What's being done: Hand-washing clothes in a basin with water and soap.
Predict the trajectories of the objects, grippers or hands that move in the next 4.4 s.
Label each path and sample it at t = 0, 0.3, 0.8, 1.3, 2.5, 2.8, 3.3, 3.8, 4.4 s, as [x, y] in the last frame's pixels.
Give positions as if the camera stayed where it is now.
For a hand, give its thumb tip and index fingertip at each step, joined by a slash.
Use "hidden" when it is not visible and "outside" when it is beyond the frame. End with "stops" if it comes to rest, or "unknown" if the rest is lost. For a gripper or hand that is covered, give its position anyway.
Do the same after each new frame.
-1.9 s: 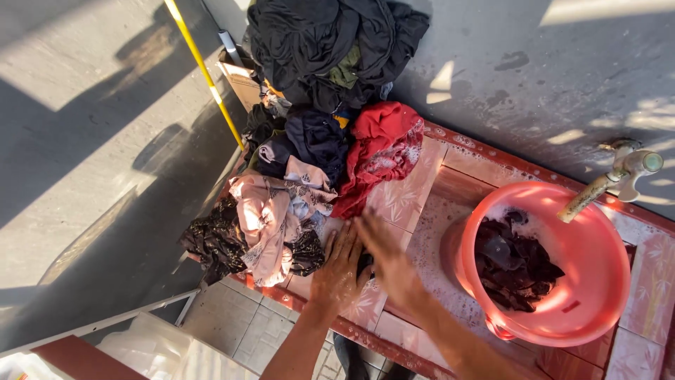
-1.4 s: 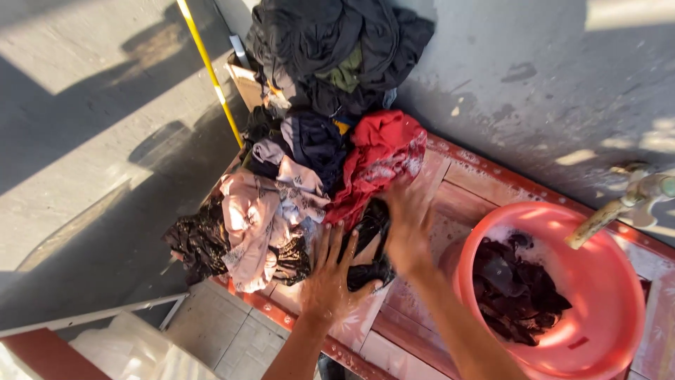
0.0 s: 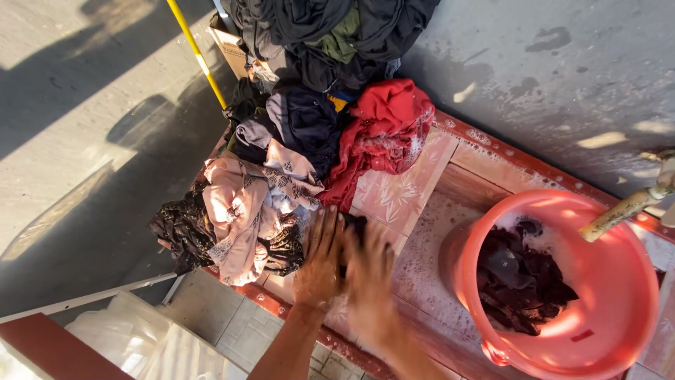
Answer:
small black garment: [351, 237] [369, 234] [369, 252] [380, 240] [362, 223] [337, 235] [362, 214] [358, 214] [356, 230]
left hand: [351, 261]/[341, 219] [368, 263]/[335, 215] [368, 284]/[336, 219] [367, 284]/[341, 216] [369, 280]/[357, 231] [348, 255]/[346, 226] [352, 257]/[343, 214] [345, 254]/[337, 211] [341, 263]/[341, 221]
right hand: [365, 282]/[349, 230] [400, 151]/[407, 144] [400, 224]/[386, 207] [400, 202]/[400, 182] [380, 193]/[408, 169] [324, 283]/[337, 277] [383, 170]/[403, 138] [377, 183]/[404, 152] [387, 240]/[368, 193]

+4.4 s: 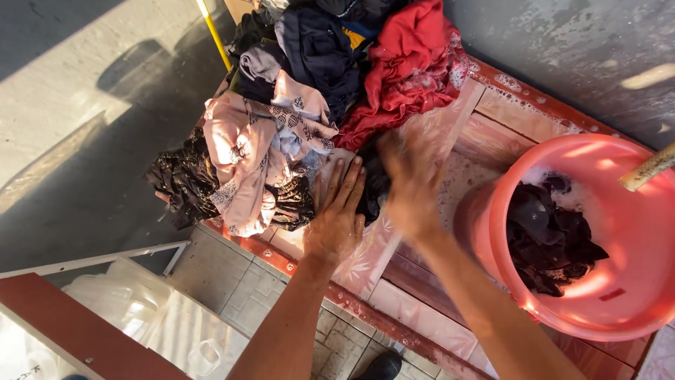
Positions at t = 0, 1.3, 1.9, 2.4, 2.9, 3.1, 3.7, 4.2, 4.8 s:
small black garment: [372, 185] [358, 190] [371, 218] [266, 101] [278, 123] stops
large black garment: [548, 237] [548, 237] [548, 237] [548, 237] [548, 237] [530, 229] [522, 228] [529, 232] [611, 229]
left hand: [360, 215]/[360, 169] [351, 206]/[356, 168] [368, 218]/[343, 160] [355, 219]/[350, 183] [396, 220]/[365, 164] [397, 222]/[370, 168] [387, 218]/[385, 178] stops
right hand: [408, 191]/[390, 139] [349, 183]/[368, 148] [345, 224]/[362, 214] [228, 145]/[229, 93] [514, 236]/[507, 237] [515, 289]/[500, 258] [484, 262]/[488, 246] [513, 232]/[528, 221] outside

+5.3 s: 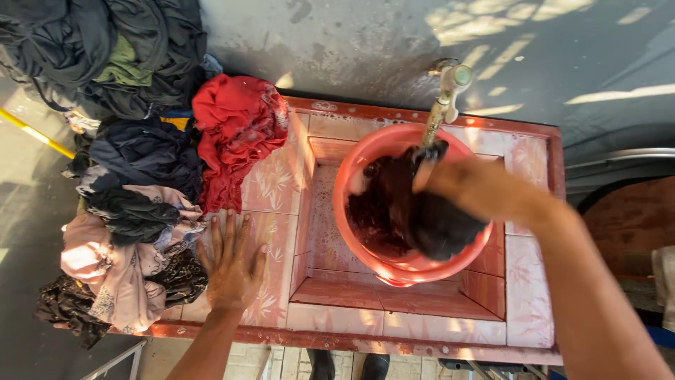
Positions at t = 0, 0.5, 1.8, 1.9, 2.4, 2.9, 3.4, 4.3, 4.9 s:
large black garment: [417, 206] [410, 213] [454, 70] [496, 69] [450, 219] [587, 156] [519, 214] outside [555, 103]
left hand: [264, 248]/[245, 216] [258, 247]/[240, 215] [387, 192]/[371, 157] [380, 167]/[365, 135] [386, 186]/[389, 112] unknown
right hand: [424, 183]/[427, 187] [346, 210]/[360, 184] unknown

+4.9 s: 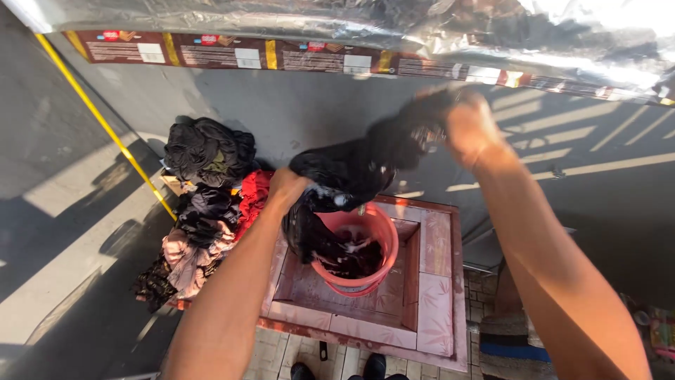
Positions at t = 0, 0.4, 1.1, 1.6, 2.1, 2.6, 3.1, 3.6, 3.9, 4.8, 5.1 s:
large black garment: [348, 174] [338, 210] [329, 132] [333, 101] [338, 166] [327, 186] [309, 205] [317, 168] [231, 144] [232, 238] [237, 237]
left hand: [310, 182]/[300, 181] [334, 162]/[342, 124] [266, 106]/[267, 76] [361, 212]/[336, 171] [274, 160]/[287, 156] [301, 141]/[309, 145] [352, 204]/[342, 187] [249, 211]/[242, 196] [236, 246]/[259, 249] [228, 252]/[196, 237] [242, 268]/[209, 233]
right hand: [437, 104]/[423, 100] [363, 208]/[393, 156] [362, 90]/[381, 73] [378, 13]/outside [394, 127]/[384, 111] [357, 197]/[375, 158] [329, 210]/[334, 187] [325, 159]/[320, 157] [254, 133]/[235, 132] [246, 260]/[252, 225] [279, 254]/[266, 217]

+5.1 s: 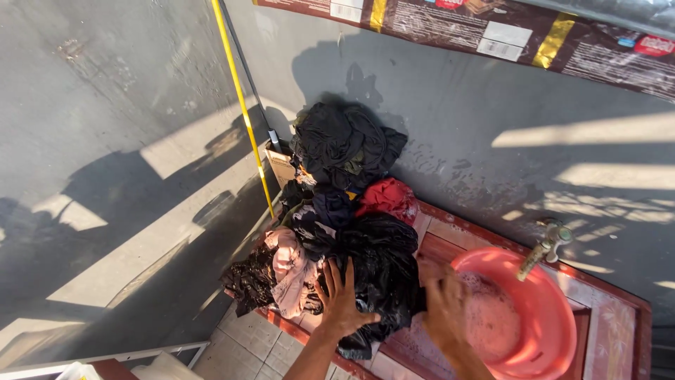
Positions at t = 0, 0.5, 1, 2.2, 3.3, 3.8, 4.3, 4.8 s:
large black garment: [380, 274] [378, 267] [368, 286] [381, 254] [379, 268] [387, 245] [390, 239] [382, 249]
left hand: [379, 320]/[347, 256] [356, 312]/[348, 259] [346, 292]/[344, 265] [379, 242]/[367, 225] [373, 297]/[362, 259] [384, 251]/[369, 235] [386, 219]/[374, 212] [377, 274]/[362, 247]
right hand: [426, 315]/[425, 264] [410, 284]/[412, 254] [383, 285]/[389, 258] [385, 239]/[396, 231] [374, 293]/[400, 259] [385, 250]/[401, 233] [406, 220]/[422, 223] [383, 275]/[411, 247]

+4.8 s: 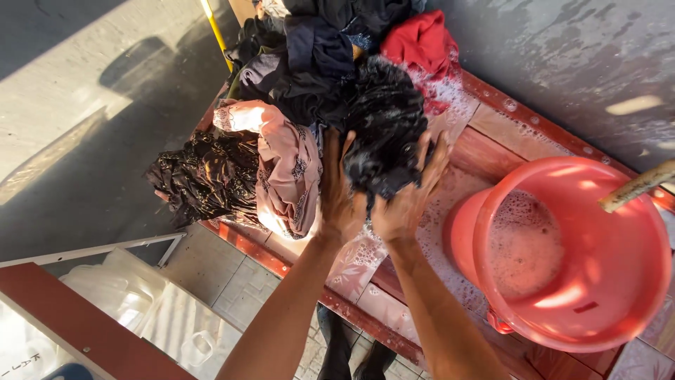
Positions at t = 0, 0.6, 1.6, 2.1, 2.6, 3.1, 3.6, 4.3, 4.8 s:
large black garment: [382, 132] [378, 129] [387, 112] [379, 129] [375, 114] [385, 110] [397, 150] stops
pink plastic bucket: [564, 253] [564, 253] [564, 253] [564, 253] [564, 253] [564, 253] [592, 269] [576, 270] [593, 323]
left hand: [368, 177]/[348, 133] [385, 125]/[353, 100] [373, 147]/[345, 110] [383, 170]/[355, 116] [376, 132]/[357, 91] [378, 135]/[349, 95] [491, 233]/[529, 173] [509, 259]/[527, 193] [495, 267]/[483, 258]
right hand: [378, 179]/[435, 134] [373, 131]/[386, 86] [379, 136]/[424, 98] [362, 181]/[401, 141] [368, 151]/[403, 118] [380, 170]/[423, 121] [659, 279]/outside outside outside

